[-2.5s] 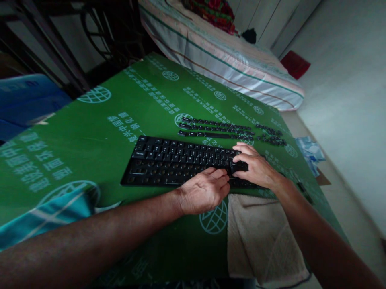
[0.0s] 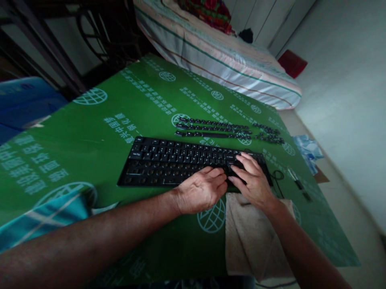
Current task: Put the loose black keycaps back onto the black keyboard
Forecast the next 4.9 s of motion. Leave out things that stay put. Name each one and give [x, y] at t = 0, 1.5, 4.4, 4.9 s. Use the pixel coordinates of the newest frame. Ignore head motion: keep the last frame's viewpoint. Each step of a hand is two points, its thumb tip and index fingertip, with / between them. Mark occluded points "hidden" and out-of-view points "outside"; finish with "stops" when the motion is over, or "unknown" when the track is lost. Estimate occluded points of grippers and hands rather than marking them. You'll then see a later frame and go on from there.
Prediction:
left hand: [223, 191]/[224, 188] [227, 209]/[223, 208] unknown

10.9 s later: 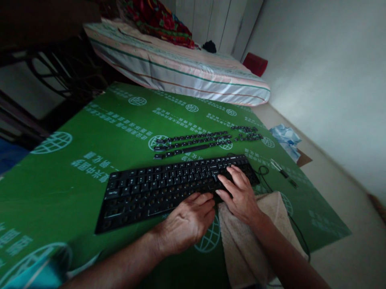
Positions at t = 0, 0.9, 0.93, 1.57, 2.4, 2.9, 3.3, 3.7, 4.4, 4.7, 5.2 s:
left hand: [212, 217]/[213, 217] [213, 217]/[213, 216] [213, 217]/[213, 216] [212, 217]/[213, 217] [211, 215]/[213, 216] [212, 215]/[213, 216] [211, 216]/[215, 213] [203, 205]/[197, 175] [200, 215]/[197, 174] [201, 214]/[196, 175] unknown
right hand: [219, 191]/[219, 177] [218, 191]/[217, 177] [217, 191]/[217, 178] [217, 190]/[216, 178] [230, 183]/[228, 170] [228, 184]/[227, 172] [225, 186]/[221, 176] stops

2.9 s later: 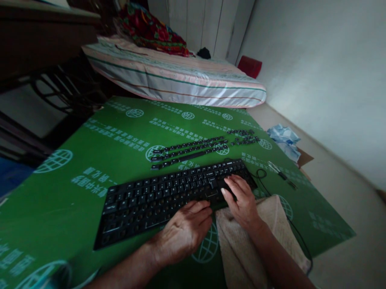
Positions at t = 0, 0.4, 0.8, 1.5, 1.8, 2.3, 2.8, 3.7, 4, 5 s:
left hand: [209, 224]/[211, 225] [209, 225]/[213, 222] [201, 215]/[194, 184] [199, 224]/[194, 183] [199, 224]/[193, 184] unknown
right hand: [225, 191]/[223, 180] [222, 193]/[218, 184] [223, 194]/[218, 185] [222, 191]/[215, 183] [222, 191]/[216, 184] [223, 191]/[217, 184] [219, 188]/[218, 186] [219, 187]/[216, 185] [219, 187]/[216, 187] [222, 199]/[219, 183]

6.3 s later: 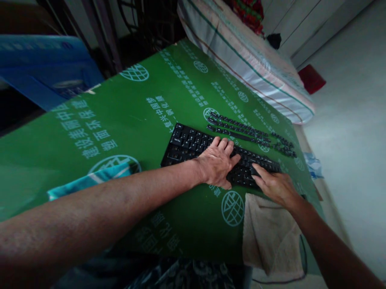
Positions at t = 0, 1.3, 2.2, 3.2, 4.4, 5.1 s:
right hand: [255, 177]/[253, 165] [258, 181]/[253, 172] [258, 181]/[253, 171] [262, 175]/[260, 166] [264, 174]/[257, 166] [256, 175]/[250, 165]

